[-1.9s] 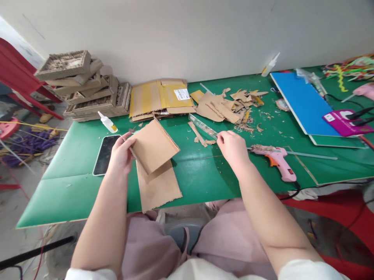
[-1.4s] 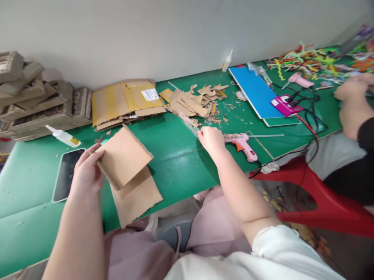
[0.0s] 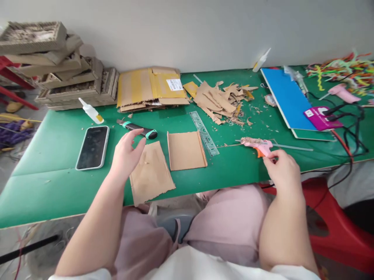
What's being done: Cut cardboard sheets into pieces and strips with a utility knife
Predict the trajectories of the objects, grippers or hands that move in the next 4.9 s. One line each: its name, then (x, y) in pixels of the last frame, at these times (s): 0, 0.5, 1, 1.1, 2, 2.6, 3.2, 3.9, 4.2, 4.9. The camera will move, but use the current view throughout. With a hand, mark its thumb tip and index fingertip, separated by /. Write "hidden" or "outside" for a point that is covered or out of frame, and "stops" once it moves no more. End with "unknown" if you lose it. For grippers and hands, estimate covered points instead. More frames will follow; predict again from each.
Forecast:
flat cardboard sheet: (151, 173) (151, 173) (151, 173) (151, 173) (151, 173) (151, 173) (149, 175) (122, 126) (175, 93) (189, 107)
left hand: (145, 139)/(144, 131) (143, 140)/(143, 132) (135, 140)/(136, 134) (133, 140)/(135, 132) (147, 153)/(146, 147) (144, 161)/(146, 162) (154, 178)/(152, 149) (106, 134)/(105, 129) (163, 121)/(158, 118) (161, 128)/(165, 122)
right hand: (266, 157)/(271, 159) (272, 151)/(275, 152) (231, 138)/(228, 133) (207, 145)/(204, 143) (211, 148)/(209, 148) (208, 148)/(206, 147) (210, 146)/(208, 141) (203, 143)/(202, 141) (185, 120)/(186, 123) (195, 117)/(198, 118)

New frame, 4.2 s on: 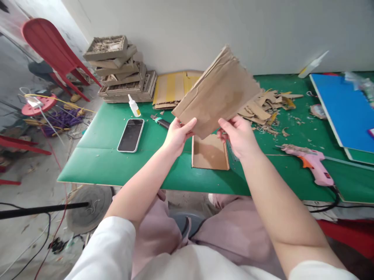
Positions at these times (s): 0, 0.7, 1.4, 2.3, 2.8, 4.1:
flat cardboard sheet: (216, 93) (221, 108) (218, 111) (217, 116) stops
left hand: (196, 118)/(191, 115) (190, 125)/(194, 120) (196, 135)/(193, 117) (194, 135)/(195, 122) (194, 135)/(196, 124) (201, 127)/(203, 121)
right hand: (218, 119)/(217, 122) (226, 118)/(228, 120) (224, 121)/(226, 123) (226, 127)/(224, 127) (227, 127)/(225, 128) (234, 139)/(234, 134)

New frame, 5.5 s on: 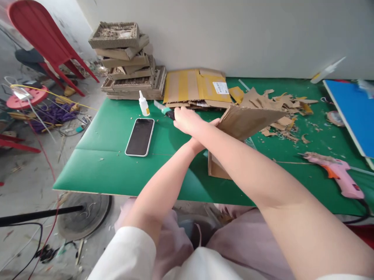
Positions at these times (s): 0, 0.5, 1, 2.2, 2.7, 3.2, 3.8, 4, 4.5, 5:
black and teal utility knife: (168, 112) (305, 164) (256, 157) (243, 157) (243, 157) (278, 158) (267, 155) (267, 155) (247, 153) (229, 144)
right hand: (172, 120)/(174, 114) (295, 172)/(296, 159) (247, 167)/(257, 161) (241, 164)/(246, 161) (238, 164)/(244, 160) (274, 162)/(271, 145) (266, 158)/(262, 146) (265, 158)/(262, 146) (251, 156)/(244, 143) (234, 148)/(229, 139)

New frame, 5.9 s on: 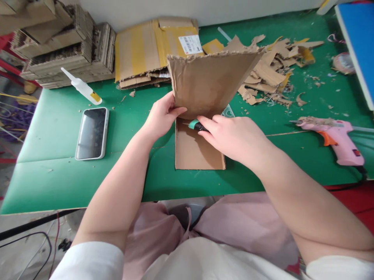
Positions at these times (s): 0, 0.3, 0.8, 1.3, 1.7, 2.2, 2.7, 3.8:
black and teal utility knife: (199, 127) (199, 127) (198, 126) (199, 125) (200, 126) (226, 128) (234, 124) (202, 128)
right hand: (204, 131)/(201, 118) (204, 131)/(201, 117) (203, 132)/(200, 117) (204, 130)/(204, 121) (203, 130)/(202, 119) (225, 133)/(221, 122) (231, 131)/(225, 119) (205, 133)/(205, 122)

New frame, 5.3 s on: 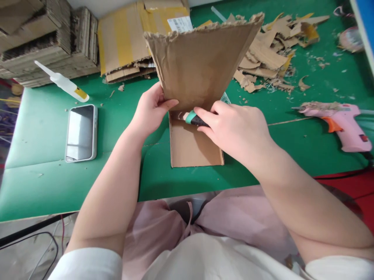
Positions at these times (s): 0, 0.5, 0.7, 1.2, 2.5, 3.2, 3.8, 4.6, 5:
cardboard panel with raised side strips: (195, 142) (195, 142) (195, 142) (195, 142) (195, 142) (195, 142) (195, 142) (212, 120) (170, 139)
flat cardboard sheet: (199, 68) (202, 69) (204, 68) (204, 68) (203, 68) (206, 68) (97, 118) (157, 143) (167, 161)
black and teal utility knife: (196, 119) (198, 121) (197, 121) (197, 121) (197, 121) (197, 122) (253, 119) (256, 97) (181, 124)
left hand: (178, 103)/(178, 89) (177, 103)/(177, 90) (176, 104)/(176, 88) (174, 100)/(172, 91) (173, 100)/(173, 89) (171, 99)/(170, 88) (110, 135)/(100, 131) (162, 166)/(156, 149) unknown
right hand: (201, 125)/(198, 111) (201, 127)/(198, 111) (201, 127)/(198, 111) (200, 127)/(198, 112) (199, 128)/(198, 112) (199, 127)/(198, 111) (220, 137)/(236, 128) (252, 119)/(253, 98) (202, 125)/(190, 109)

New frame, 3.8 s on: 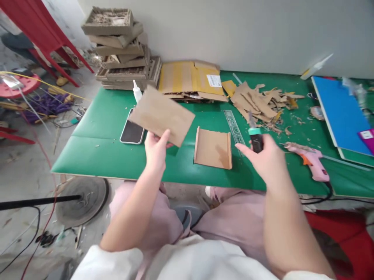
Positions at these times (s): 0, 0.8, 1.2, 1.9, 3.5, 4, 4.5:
cardboard panel with raised side strips: (213, 149) (230, 134) (208, 137) (175, 130) (155, 141) hidden hidden
flat cardboard sheet: (162, 117) (186, 144) (190, 158) stops
black and teal utility knife: (255, 138) (258, 126) (219, 130) (227, 148) (263, 139) (268, 135) (259, 145)
left hand: (170, 128)/(161, 124) (189, 159)/(185, 147) unknown
right hand: (235, 144)/(244, 143) (255, 137)/(256, 127) (230, 132)/(225, 123) (222, 155)/(225, 155) (258, 136)/(258, 120) (251, 139)/(250, 126) (236, 143)/(235, 131)

